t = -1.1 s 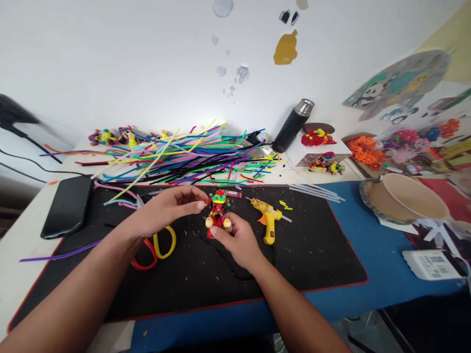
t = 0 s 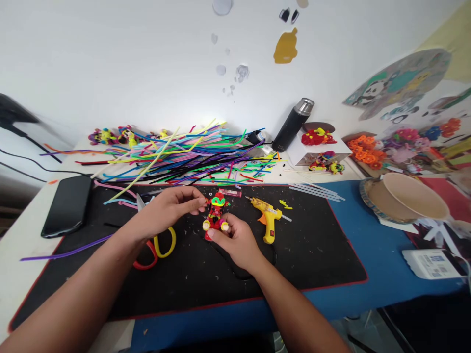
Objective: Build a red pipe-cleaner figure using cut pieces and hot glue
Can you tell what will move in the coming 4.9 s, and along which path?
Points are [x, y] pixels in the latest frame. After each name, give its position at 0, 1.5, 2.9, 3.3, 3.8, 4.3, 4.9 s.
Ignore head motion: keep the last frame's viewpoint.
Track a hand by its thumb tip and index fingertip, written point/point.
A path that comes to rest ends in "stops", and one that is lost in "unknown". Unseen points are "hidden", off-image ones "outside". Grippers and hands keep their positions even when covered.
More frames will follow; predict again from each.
left hand: [209, 201]/[205, 208] [211, 203]/[206, 209] [206, 203]/[211, 200] [208, 206]/[212, 205] [206, 204]/[211, 202] [208, 205]/[215, 199] [208, 205]/[213, 203]
right hand: [204, 232]/[214, 231] [202, 236]/[209, 232] [204, 235]/[210, 232] [203, 236]/[208, 233] [203, 237]/[210, 235] [202, 238]/[208, 235] [200, 241]/[206, 236]

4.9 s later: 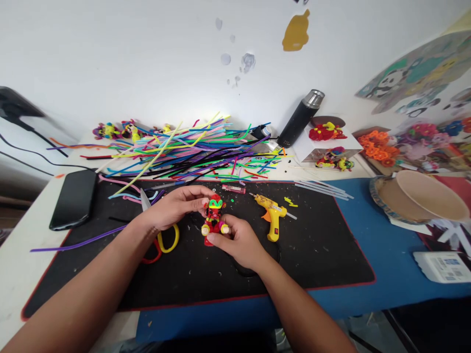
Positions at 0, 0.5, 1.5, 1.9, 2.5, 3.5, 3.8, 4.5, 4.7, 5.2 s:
left hand: [212, 201]/[217, 199] [212, 203]/[217, 201] [209, 206]/[215, 202] [209, 205]/[214, 202] [210, 204]/[212, 201] [209, 205]/[206, 206] stops
right hand: [204, 237]/[209, 233] [202, 239]/[208, 234] [205, 241]/[210, 236] [205, 241]/[209, 236] [204, 240]/[216, 240] [208, 233]/[223, 233] [208, 233]/[221, 234] stops

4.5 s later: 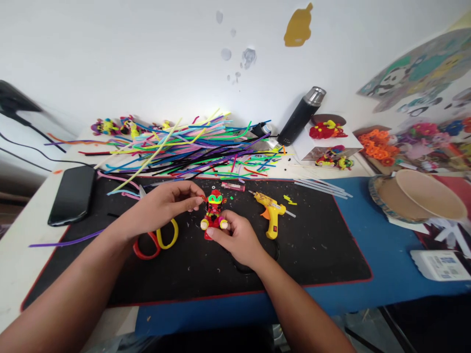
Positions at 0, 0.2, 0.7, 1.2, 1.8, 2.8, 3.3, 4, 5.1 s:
red pipe-cleaner figure: [213, 214] [214, 214] [213, 214] [214, 214] [215, 215] [213, 213] [215, 206] [195, 194] [193, 201]
left hand: [208, 201]/[205, 203] [206, 202]/[204, 203] [206, 204]/[204, 203] [206, 205]/[205, 201] [205, 199]/[215, 190] [212, 205]/[222, 188] [217, 201]/[218, 181] [200, 186]/[199, 166] [199, 195]/[203, 171]
right hand: [206, 231]/[217, 232] [206, 231]/[216, 231] [206, 230]/[217, 231] [206, 230]/[219, 232] [212, 230]/[219, 231] [214, 228]/[210, 231] [216, 222]/[204, 225] [234, 226]/[231, 232] [277, 218]/[281, 232]

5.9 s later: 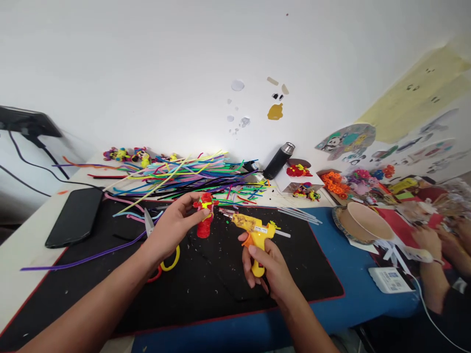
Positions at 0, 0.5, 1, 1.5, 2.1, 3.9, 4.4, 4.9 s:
red pipe-cleaner figure: [205, 216] [207, 214] [208, 214] [208, 215] [209, 215] [209, 218] [210, 219] [215, 222]
yellow hot glue gun: [255, 233] [251, 228] [246, 229] [246, 227] [245, 226] [263, 224] [235, 230] [235, 230]
left hand: [214, 209]/[210, 201] [216, 210]/[211, 201] [215, 212]/[210, 200] [215, 213]/[211, 201] [215, 214]/[211, 201] [215, 209]/[210, 203] [218, 211]/[211, 205] [224, 217]/[220, 210]
right hand: [249, 244]/[241, 241] [243, 234]/[233, 243] [235, 236]/[232, 257] [234, 235]/[232, 260] [233, 237]/[235, 263] [252, 232]/[251, 238] [252, 239]/[249, 239] [228, 230]/[224, 215]

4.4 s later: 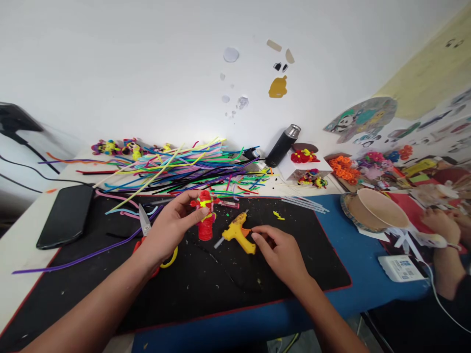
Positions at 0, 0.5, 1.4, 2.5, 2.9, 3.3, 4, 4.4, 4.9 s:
red pipe-cleaner figure: [205, 216] [210, 220] [212, 221] stops
left hand: [213, 207]/[206, 199] [219, 214]/[216, 205] [221, 216]/[218, 206] [221, 217]/[220, 207] [221, 217]/[219, 207] [222, 216]/[218, 207] [222, 217]/[219, 207] [222, 217]/[219, 207] [224, 220]/[221, 209]
right hand: [253, 234]/[250, 233] [225, 228]/[221, 210] [218, 232]/[216, 209] [218, 232]/[216, 210] [218, 232]/[216, 210] [223, 232]/[216, 221] [232, 227]/[228, 233] [237, 226]/[229, 218] [234, 225]/[228, 212]

